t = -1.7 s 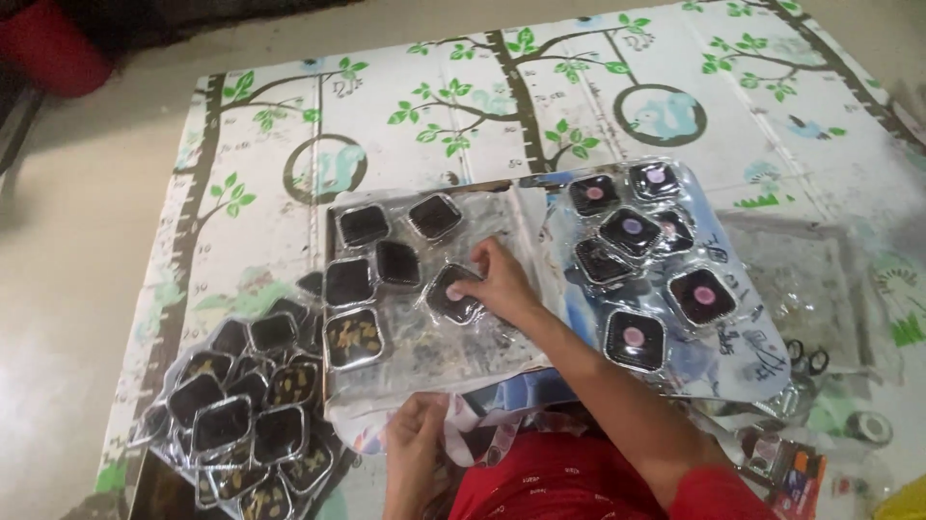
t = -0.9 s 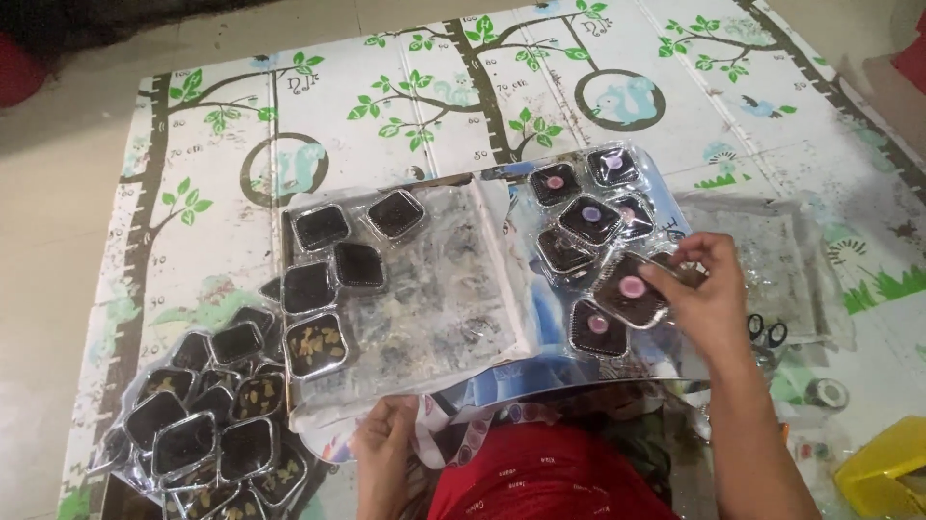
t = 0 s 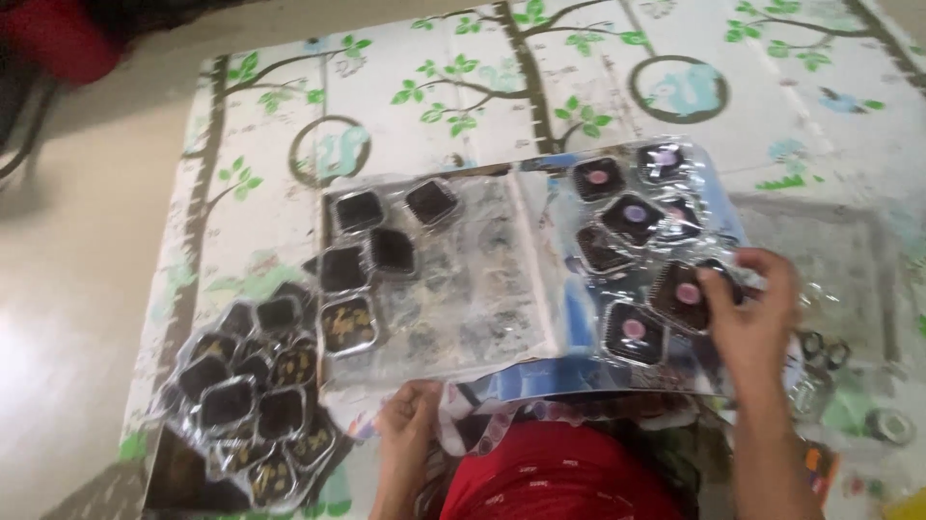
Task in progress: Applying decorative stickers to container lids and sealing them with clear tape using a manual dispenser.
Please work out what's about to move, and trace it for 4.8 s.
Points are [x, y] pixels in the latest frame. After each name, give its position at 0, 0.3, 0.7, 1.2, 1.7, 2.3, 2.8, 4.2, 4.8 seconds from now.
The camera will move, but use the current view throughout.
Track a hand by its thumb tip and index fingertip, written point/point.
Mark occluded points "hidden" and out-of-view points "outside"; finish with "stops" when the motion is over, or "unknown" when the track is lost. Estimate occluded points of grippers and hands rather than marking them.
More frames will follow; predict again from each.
nut-topped foil brownie container: [349, 324] [349, 324] [349, 324] [349, 324] [349, 324] [349, 324] [362, 328] [390, 337] [738, 265]
strip of round stickers: [466, 419] [459, 428] [439, 419] [439, 418] [430, 419] [391, 426] [392, 435] [401, 426] [437, 406]
left hand: [433, 395]/[443, 394] [428, 394]/[438, 395] [407, 381]/[415, 378] [443, 406]/[430, 370] [429, 397]/[425, 385] [339, 336]/[320, 339] [356, 347]/[338, 340] [379, 367]/[357, 339] [410, 365]/[399, 337]

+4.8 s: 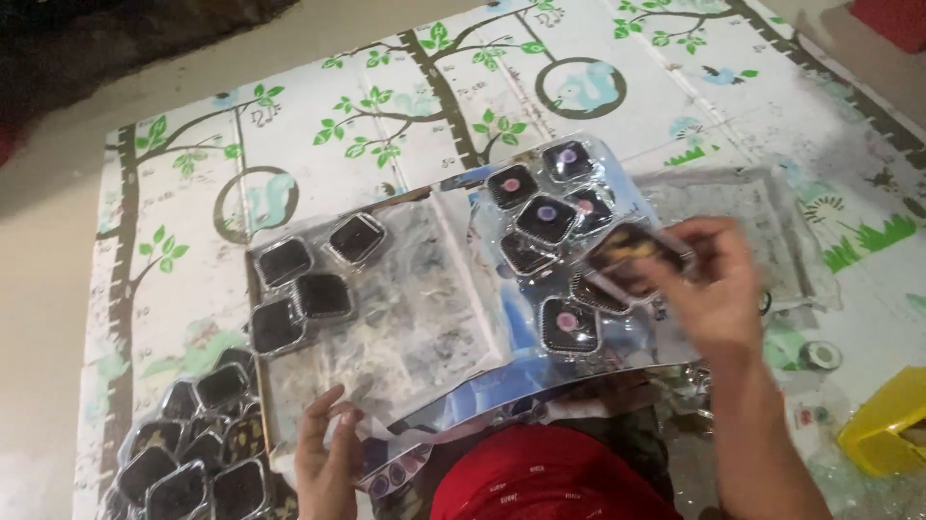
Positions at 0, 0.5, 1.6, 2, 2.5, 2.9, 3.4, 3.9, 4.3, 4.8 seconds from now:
nut-topped foil brownie container: [637, 260] [672, 178] [626, 198] stops
strip of round stickers: [388, 455] [404, 419] [392, 405] [389, 374] [355, 375] [394, 379] [371, 364] [378, 381] [369, 386] [345, 403]
left hand: [351, 420]/[338, 391] [364, 399]/[351, 374] [361, 389]/[358, 369] [358, 359]/[339, 313] [328, 373]/[302, 328] [356, 379]/[377, 370] [351, 361]/[355, 358] [363, 377]/[364, 377] [355, 380]/[356, 378] [270, 356]/[247, 344]
right hand: [638, 268]/[671, 234] [674, 173]/[697, 171] [697, 191]/[715, 170] [410, 376]/[404, 346] [387, 394]/[389, 379] [404, 358]/[397, 354] [380, 371]/[378, 339] [380, 380]/[361, 373] [372, 401]/[374, 393] [417, 386]/[417, 382]

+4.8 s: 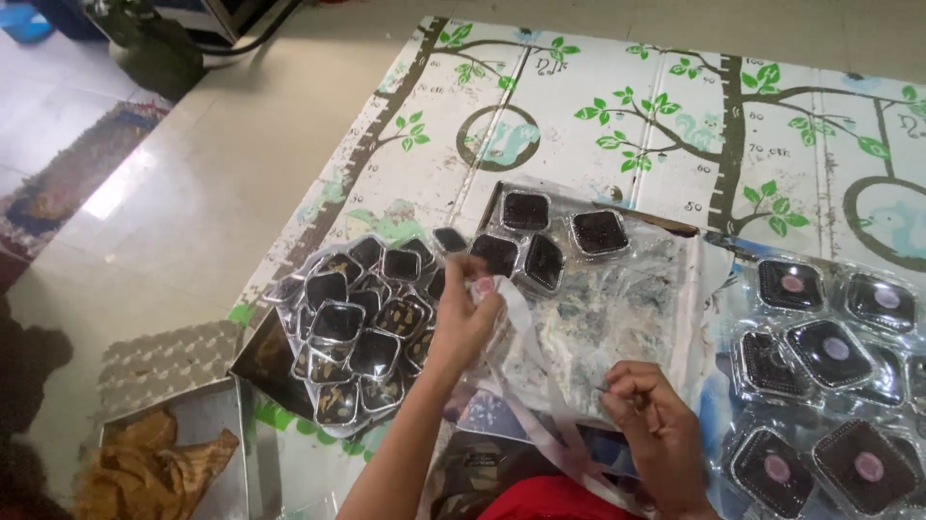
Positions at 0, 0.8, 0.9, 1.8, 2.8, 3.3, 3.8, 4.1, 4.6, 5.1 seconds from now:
foil brownie container: [543, 261] [543, 261] [543, 261] [573, 332] outside outside stops
strip of round stickers: [532, 368] [582, 426] [583, 431] [584, 434] [594, 412] [587, 420] [592, 438] [555, 423] [580, 415] [561, 417]
round pink sticker: hidden [609, 347] [601, 341] [582, 338] outside outside stops
left hand: [498, 287]/[486, 266] [519, 315]/[525, 311] [527, 322]/[533, 320] [536, 342]/[539, 342] [537, 350]/[532, 327] [531, 367]/[529, 340] [573, 373]/[568, 340] [545, 365]/[533, 320] [557, 379]/[565, 381] [551, 385]/[552, 394]
right hand: [609, 403]/[612, 400] [617, 351]/[619, 353] [608, 343]/[609, 345] [584, 342]/[598, 346] outside outside [597, 446]/[601, 413] [568, 418]/[577, 396] [589, 403]/[593, 380] [566, 405]/[569, 384]

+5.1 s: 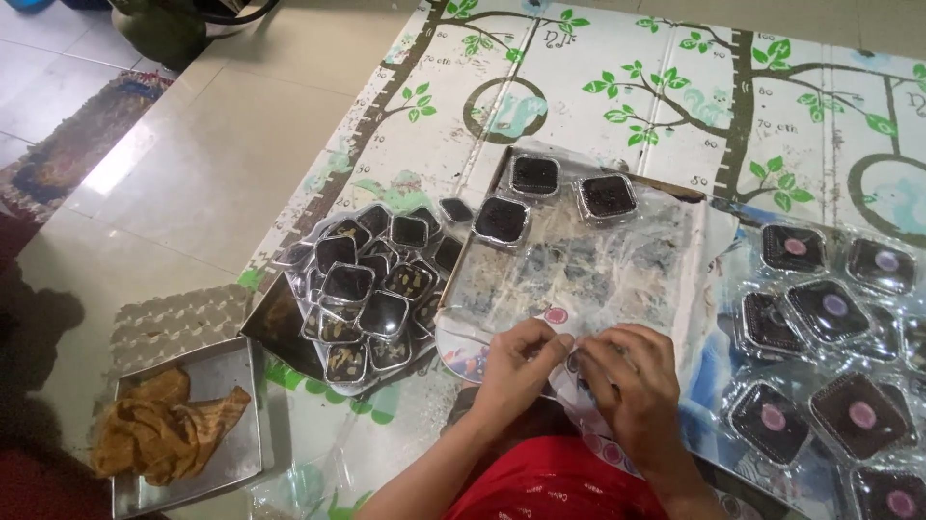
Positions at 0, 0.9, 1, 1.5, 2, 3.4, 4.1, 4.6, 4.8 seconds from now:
foil brownie container: [501, 220] [501, 220] [501, 220] [504, 217] [501, 222] [535, 277] [520, 280] [524, 276] [524, 287]
strip of round stickers: [574, 368] [526, 338] [524, 337] [530, 338] [553, 365] [553, 384] stops
left hand: [563, 343]/[563, 353] [500, 315]/[502, 325] [500, 313]/[502, 325] [501, 317]/[502, 331] [534, 385]/[522, 393] [539, 301]/[513, 247] [512, 293]/[513, 280] [525, 288]/[520, 290] [520, 282]/[519, 278]
right hand: [577, 362]/[581, 341] [508, 206]/[523, 214] [505, 203]/[522, 214] [504, 212]/[513, 197] [480, 255]/[501, 187] [568, 256]/[536, 264] [542, 312]/[531, 299] [551, 317]/[545, 304] [548, 325]/[542, 314]

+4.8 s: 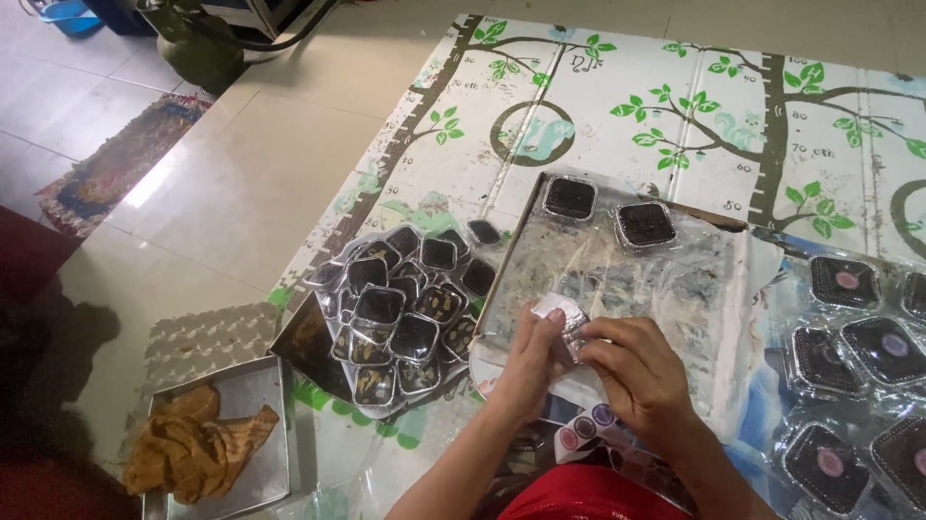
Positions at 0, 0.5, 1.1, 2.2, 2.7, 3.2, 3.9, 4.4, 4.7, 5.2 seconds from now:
foil brownie container: [561, 322] [578, 324] [543, 319] [563, 330] [526, 316] [534, 321] [565, 318] [560, 317] [564, 326] [525, 315]
round purple sticker: hidden hidden hidden hidden hidden hidden hidden [593, 311] [594, 318] [551, 311]
left hand: [556, 315]/[553, 310] [552, 301]/[560, 295] [504, 298]/[566, 296] [534, 311]/[559, 300] [546, 328]/[520, 275] [561, 338]/[547, 280] [614, 342]/[603, 289] [618, 343]/[608, 290] [617, 351]/[610, 297] [569, 353]/[569, 302]
right hand: [588, 363]/[584, 353] [615, 371]/[613, 371] [609, 376]/[654, 338] [610, 345]/[643, 310] [732, 400]/[745, 390] [838, 438]/[846, 425] outside outside outside outside

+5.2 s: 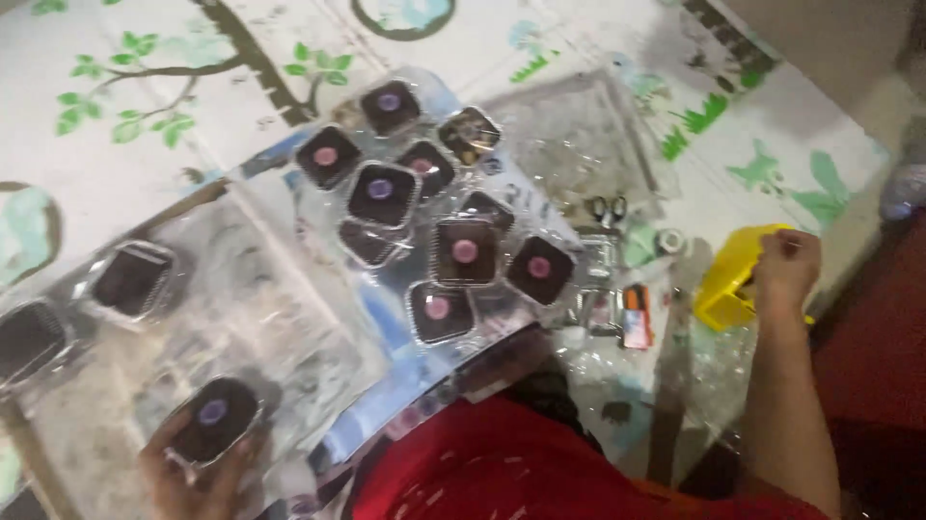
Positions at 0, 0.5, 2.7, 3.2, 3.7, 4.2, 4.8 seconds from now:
foil brownie container: [214, 419] [180, 418] [182, 427] [205, 443] stops
yellow tape dispenser: [741, 277] [741, 277] hidden hidden hidden hidden outside
round purple sticker: [211, 413] [179, 408] hidden [201, 442] stops
left hand: [246, 454]/[185, 422] [225, 447]/[146, 412] [291, 420]/[202, 364] [668, 457]/[654, 321] outside [242, 485]/[210, 419] [244, 457]/[198, 425]
right hand: [768, 240]/[778, 238] [724, 230]/[723, 235] unknown

